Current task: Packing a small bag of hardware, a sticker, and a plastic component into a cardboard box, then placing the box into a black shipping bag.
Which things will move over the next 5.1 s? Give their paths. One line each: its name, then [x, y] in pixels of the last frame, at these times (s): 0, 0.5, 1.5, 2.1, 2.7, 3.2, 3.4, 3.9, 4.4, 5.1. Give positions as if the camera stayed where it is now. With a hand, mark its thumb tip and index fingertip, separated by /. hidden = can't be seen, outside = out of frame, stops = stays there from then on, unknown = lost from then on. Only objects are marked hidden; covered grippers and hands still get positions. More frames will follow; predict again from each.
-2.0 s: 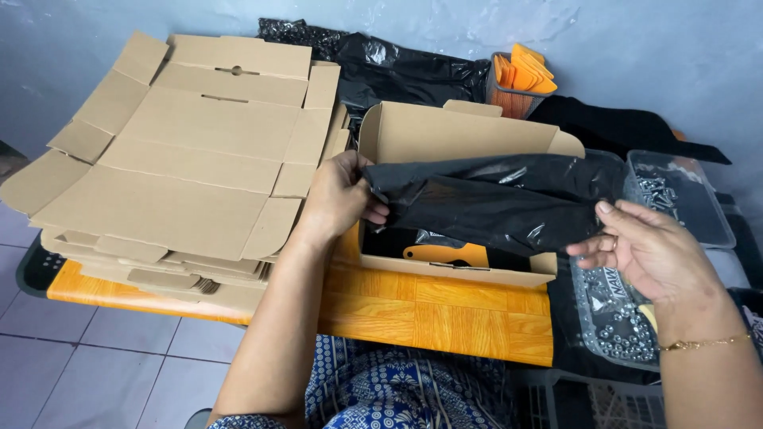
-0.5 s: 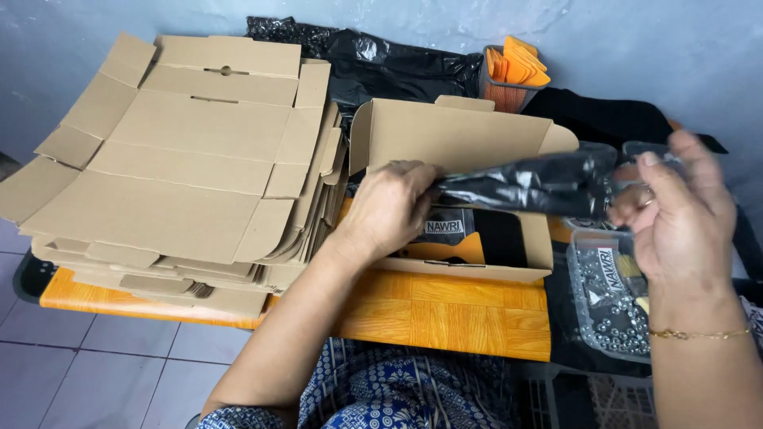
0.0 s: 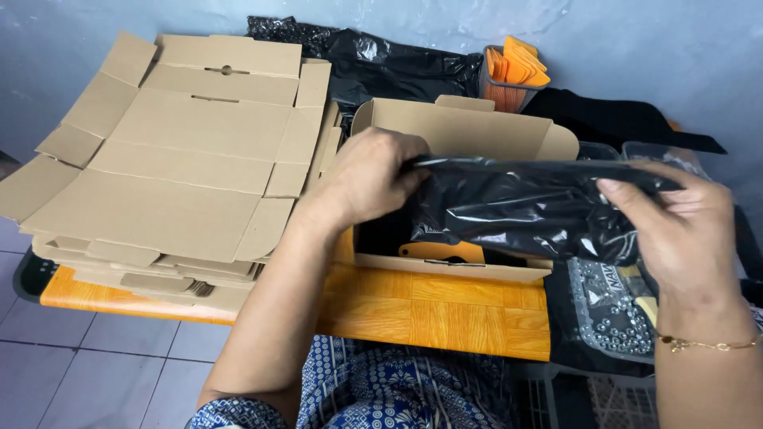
black plastic-wrapped item: [525, 209] [484, 195] [459, 212] [453, 213] [450, 218] [448, 221] stops
left hand: [416, 174]/[418, 175] [395, 140]/[389, 143] [429, 218]/[424, 181] [427, 247]/[433, 204] [413, 243]/[420, 202] [410, 248]/[417, 190] [410, 251]/[411, 202] [386, 238]/[395, 223] [387, 233]/[389, 214] [398, 251]/[396, 213]
right hand: [603, 184]/[611, 168] [592, 151]/[598, 182] [528, 213]/[537, 187] [493, 250]/[488, 216] [493, 243]/[496, 217] [492, 233]/[487, 207] [492, 237]/[494, 218] [491, 234]/[498, 216] [505, 255]/[495, 219] [506, 257]/[495, 224]

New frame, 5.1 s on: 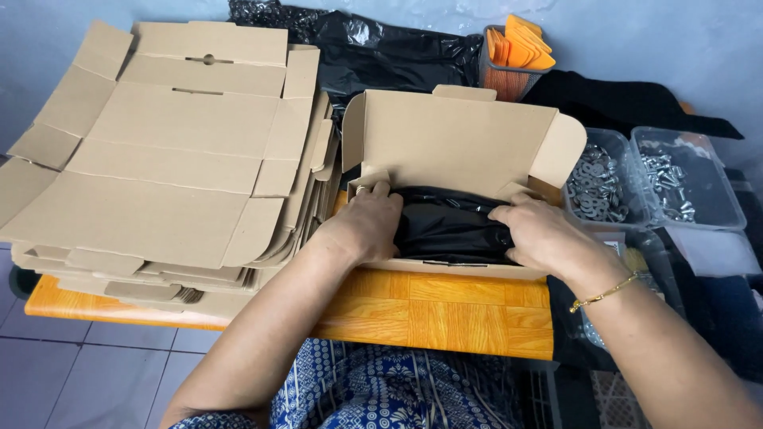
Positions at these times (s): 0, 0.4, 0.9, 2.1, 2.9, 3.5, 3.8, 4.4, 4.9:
left hand: [394, 251]/[392, 210] [356, 216]/[376, 226] [374, 215]/[384, 215] [414, 256]/[397, 209] [445, 244]/[435, 208] [456, 255]/[427, 208] [448, 261]/[425, 212] [425, 261]/[424, 212] [422, 262]/[430, 205]
right hand: [507, 254]/[495, 220] [517, 257]/[511, 245] [516, 250]/[517, 256] [455, 250]/[450, 203] [457, 252]/[458, 203] [477, 260]/[473, 206] [490, 257]/[469, 207] [502, 255]/[500, 263] [501, 255]/[542, 257]

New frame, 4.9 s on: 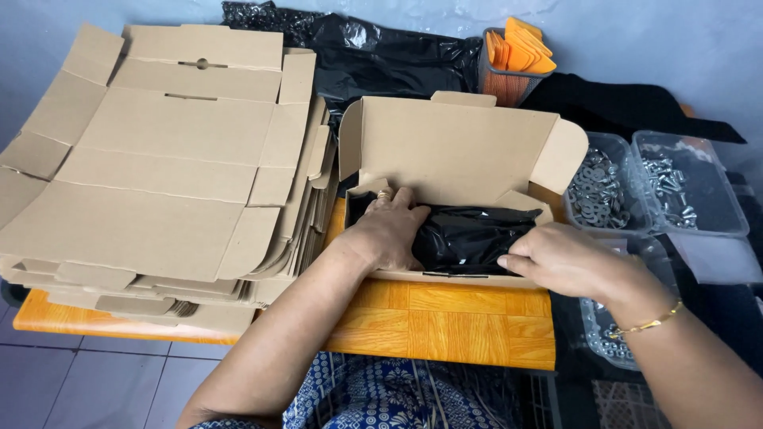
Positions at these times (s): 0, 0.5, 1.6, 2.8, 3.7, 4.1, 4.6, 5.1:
black plastic-wrapped item: [451, 238] [452, 236] [450, 235] [431, 225] [425, 222] [424, 222] [440, 234] [440, 234]
left hand: [421, 271]/[429, 212] [421, 263]/[425, 200] [368, 204]/[377, 197] [516, 209]/[519, 201] [513, 194]/[514, 205] [512, 196]/[512, 207] [447, 141]/[453, 103] [360, 188]/[331, 145]
right hand: [501, 264]/[544, 268] [555, 211]/[558, 221] [588, 170]/[610, 150] [556, 186]/[556, 193] [561, 202]/[553, 217] [549, 217]/[558, 228] [541, 218]/[550, 231] [504, 188]/[527, 201]

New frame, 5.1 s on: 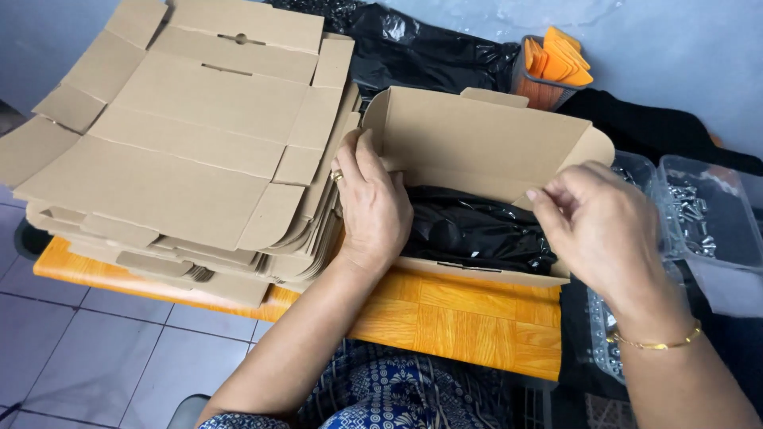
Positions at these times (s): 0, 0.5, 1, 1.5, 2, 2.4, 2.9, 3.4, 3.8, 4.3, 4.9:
brown cardboard box: [475, 207] [472, 207] [470, 207] [473, 213] [474, 217] [476, 212] [480, 218] [484, 219] [483, 219] [485, 226] [486, 225]
left hand: [389, 178]/[367, 131] [388, 183]/[376, 170] [381, 192]/[384, 183] [383, 197]/[370, 160] [392, 211]/[367, 127] [402, 206]/[375, 144] [408, 210]/[408, 152] [404, 202]/[401, 175] [395, 209]/[401, 167] stops
right hand: [534, 192]/[557, 207] [383, 150]/[403, 165] [390, 139]/[395, 169] [391, 159]/[398, 186] [391, 182]/[409, 205] [389, 179]/[409, 205] [394, 196]/[415, 221] [609, 186]/[636, 176] [582, 200]/[588, 195] [591, 203]/[592, 206] [588, 214]/[588, 199]

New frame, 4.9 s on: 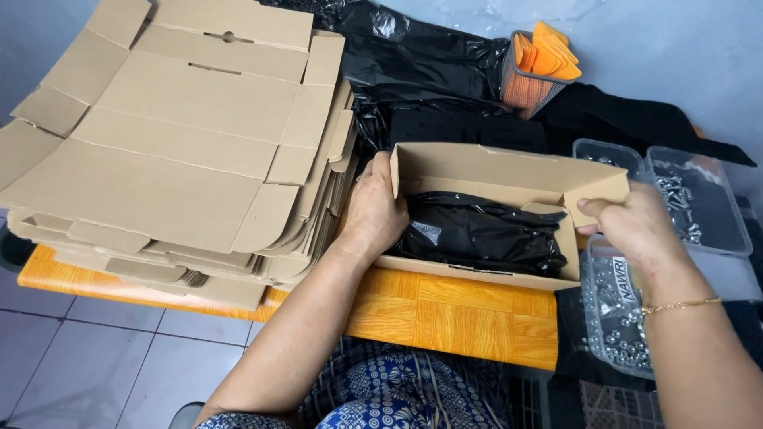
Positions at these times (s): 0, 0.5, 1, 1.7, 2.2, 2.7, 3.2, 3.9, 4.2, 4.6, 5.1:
left hand: [391, 201]/[393, 169] [389, 203]/[392, 175] [402, 206]/[401, 164] [395, 202]/[404, 167] [383, 197]/[403, 174] [414, 227]/[406, 163] [392, 229]/[416, 184] [423, 272]/[401, 195] [398, 253]/[397, 195] [456, 278]/[439, 198] [449, 274]/[412, 188]
right hand: [581, 205]/[580, 190] [590, 205]/[575, 188] [584, 224]/[581, 230] [570, 227]/[572, 218] [598, 206]/[612, 152] [568, 248]/[571, 209] [565, 256]/[572, 206] [551, 305]/[569, 253] [551, 300]/[572, 250] [539, 288]/[571, 238] [547, 243]/[564, 215]

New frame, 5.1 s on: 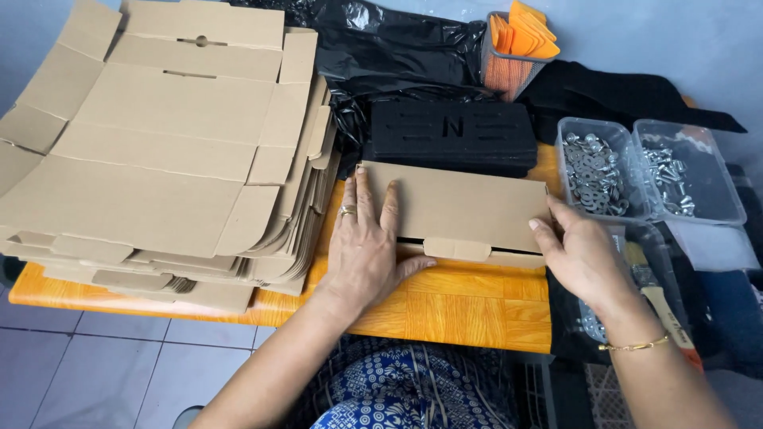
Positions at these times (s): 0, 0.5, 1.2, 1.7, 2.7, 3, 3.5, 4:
left hand: [437, 263]/[393, 179] [438, 245]/[430, 194] [437, 232]/[431, 191] [438, 237]/[432, 199] [441, 235]/[431, 197] [442, 232]/[433, 195] [443, 236]/[432, 197] [417, 256]/[444, 211]
right hand: [533, 225]/[550, 196] [500, 254]/[499, 210] [499, 247]/[500, 206] [497, 246]/[494, 211] [497, 243]/[509, 201] [487, 256]/[485, 240] [482, 258]/[480, 242] [479, 258]/[480, 244]

